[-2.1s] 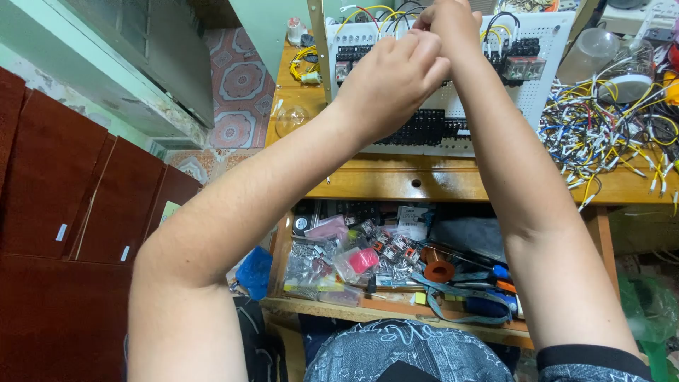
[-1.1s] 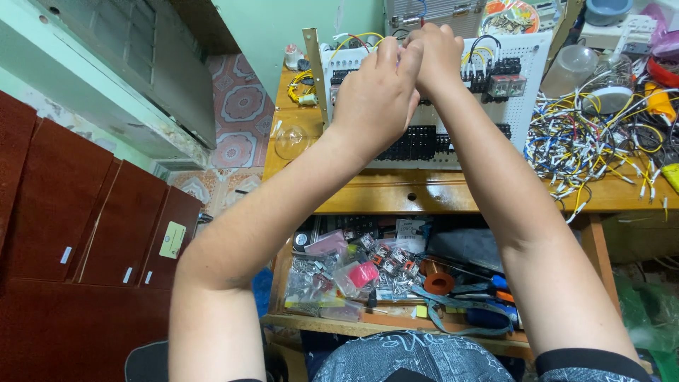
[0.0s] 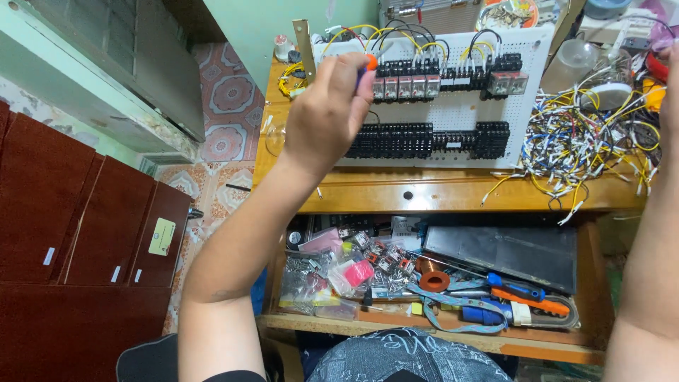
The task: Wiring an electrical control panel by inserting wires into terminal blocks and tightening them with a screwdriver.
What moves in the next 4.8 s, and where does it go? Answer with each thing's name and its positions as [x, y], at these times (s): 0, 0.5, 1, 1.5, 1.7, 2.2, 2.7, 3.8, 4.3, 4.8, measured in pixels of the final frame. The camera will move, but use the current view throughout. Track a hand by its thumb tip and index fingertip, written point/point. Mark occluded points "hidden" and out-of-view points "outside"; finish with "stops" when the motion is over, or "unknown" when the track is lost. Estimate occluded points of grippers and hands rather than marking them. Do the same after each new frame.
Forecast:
orange and blue screwdriver: [367, 65] [358, 81] [372, 89] [371, 78] [370, 74] [369, 64] hidden hidden hidden hidden
long yellow wire: [351, 28] [351, 28] [351, 28] [352, 25] [355, 23] [357, 21] [358, 23] [614, 39] hidden hidden
black jumper wire: [412, 25] [412, 25] [412, 25] [412, 25] [412, 25] [412, 25] [412, 25] [412, 25] [412, 25] [383, 38]
left hand: [370, 80]/[365, 65] [357, 99]/[355, 87] [369, 109]/[370, 107] [389, 84]/[396, 83] [402, 69]/[384, 42] [365, 78]/[367, 70] [378, 78]/[388, 51] [370, 86]/[369, 89] [347, 87]/[349, 94] [353, 85]/[356, 90]
right hand: [674, 48]/[656, 55] [436, 46]/[432, 46] [382, 53]/[385, 36] [398, 57]/[391, 36] [400, 34]/[394, 37] [393, 50]/[394, 33] [394, 50]/[392, 29] [652, 72]/[657, 76] [552, 62]/[560, 49] [379, 56]/[376, 45]

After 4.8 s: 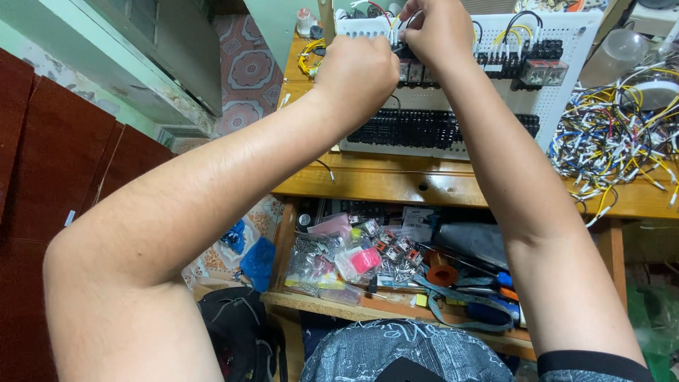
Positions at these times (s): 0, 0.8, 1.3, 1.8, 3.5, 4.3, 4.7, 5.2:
black jumper wire: [414, 15] [417, 7] [423, 6] [426, 2] hidden outside outside outside
left hand: [376, 65]/[379, 70] [378, 75]/[380, 28] [392, 59]/[396, 20] [383, 68]/[391, 67] [399, 53]/[412, 49] [462, 65]/[455, 69] [448, 48]/[462, 48] [451, 52]/[455, 61]
right hand: [407, 35]/[405, 22] [411, 30]/[412, 11] [420, 30]/[411, 6] [420, 16]/outside [495, 15]/outside [489, 31]/outside [478, 34]/outside [478, 36]/[477, 9]

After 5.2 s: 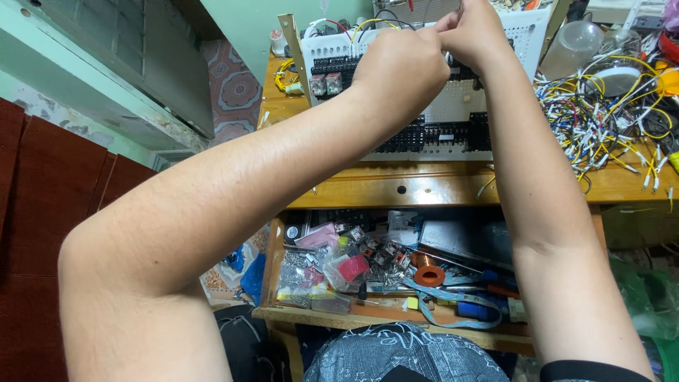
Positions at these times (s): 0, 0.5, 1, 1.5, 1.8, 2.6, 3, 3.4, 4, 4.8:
orange and blue screwdriver: hidden hidden hidden hidden hidden hidden hidden hidden [428, 72] [470, 350]
left hand: [412, 61]/[418, 70] [417, 66]/[419, 75] [407, 87]/[406, 87] [425, 49]/[441, 46] [426, 83]/[429, 94] [423, 60]/[436, 44] [435, 68]/[440, 41] [430, 69]/[448, 61] [466, 79]/[445, 61] outside
right hand: [438, 44]/[435, 19] [437, 42]/outside [427, 46]/outside [449, 39]/outside [429, 44]/[442, 27] [437, 38]/outside [439, 25]/[431, 2] [433, 37]/outside [430, 34]/outside [625, 78]/[647, 67]

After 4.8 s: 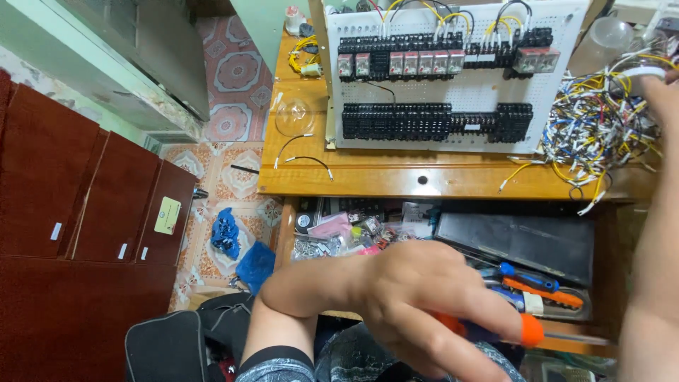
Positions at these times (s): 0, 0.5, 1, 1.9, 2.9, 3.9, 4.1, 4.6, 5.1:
orange and blue screwdriver: [520, 329] hidden hidden [413, 62] hidden [435, 61] [440, 54] hidden hidden
short yellow wire: [455, 15] [455, 15] [455, 15] [447, 19] [437, 21] outside outside [465, 3] outside
left hand: [446, 363]/[497, 373] outside/[494, 371] unknown

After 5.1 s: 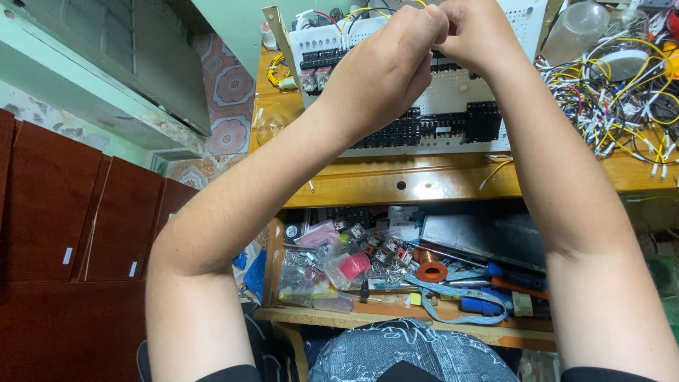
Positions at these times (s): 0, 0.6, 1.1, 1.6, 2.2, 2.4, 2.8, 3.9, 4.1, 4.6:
orange and blue screwdriver: hidden hidden [446, 79] [439, 78] [430, 75] [432, 89] [373, 118] [219, 153] [188, 162] [233, 168]
short yellow wire: [422, 3] [426, 7] [427, 6] [426, 5] outside outside outside hidden hidden hidden
left hand: [417, 54]/[439, 36] [448, 81]/[449, 90] [440, 80]/[443, 83] [448, 80]/[441, 88] [448, 90]/[461, 61] [430, 102]/[471, 77] [370, 144]/[352, 135] [213, 183]/[201, 179] [203, 189]/[187, 186] [231, 200]/[216, 192]
right hand: [438, 37]/[459, 39] [431, 43]/[428, 40] [431, 41]/[427, 38] [432, 42]/[427, 40] [440, 29]/[431, 26] [434, 27]/[430, 28] outside [424, 39]/[418, 31] [374, 50]/[375, 36] [348, 49]/[366, 45]

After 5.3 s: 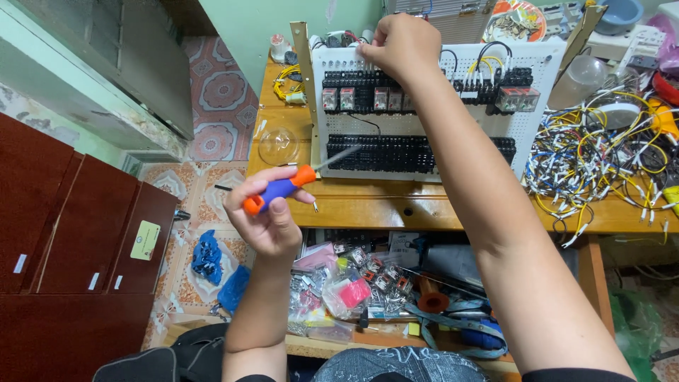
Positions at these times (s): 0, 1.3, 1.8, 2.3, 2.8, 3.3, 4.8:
orange and blue screwdriver: [299, 178] [341, 101] [335, 91] [360, 89] [358, 92] hidden hidden
left hand: [275, 199]/[263, 187] [341, 125]/[331, 118] [339, 111]/[345, 97] [373, 97]/[369, 93] [390, 105]/[378, 76] [358, 103]/[368, 75] [346, 116]/[355, 93]
right hand: [359, 51]/[380, 53] [355, 63]/[360, 53] [354, 60]/[356, 53] [357, 57]/[359, 51] [355, 54]/[358, 46] [351, 37]/[361, 38] [349, 55]/[357, 48]

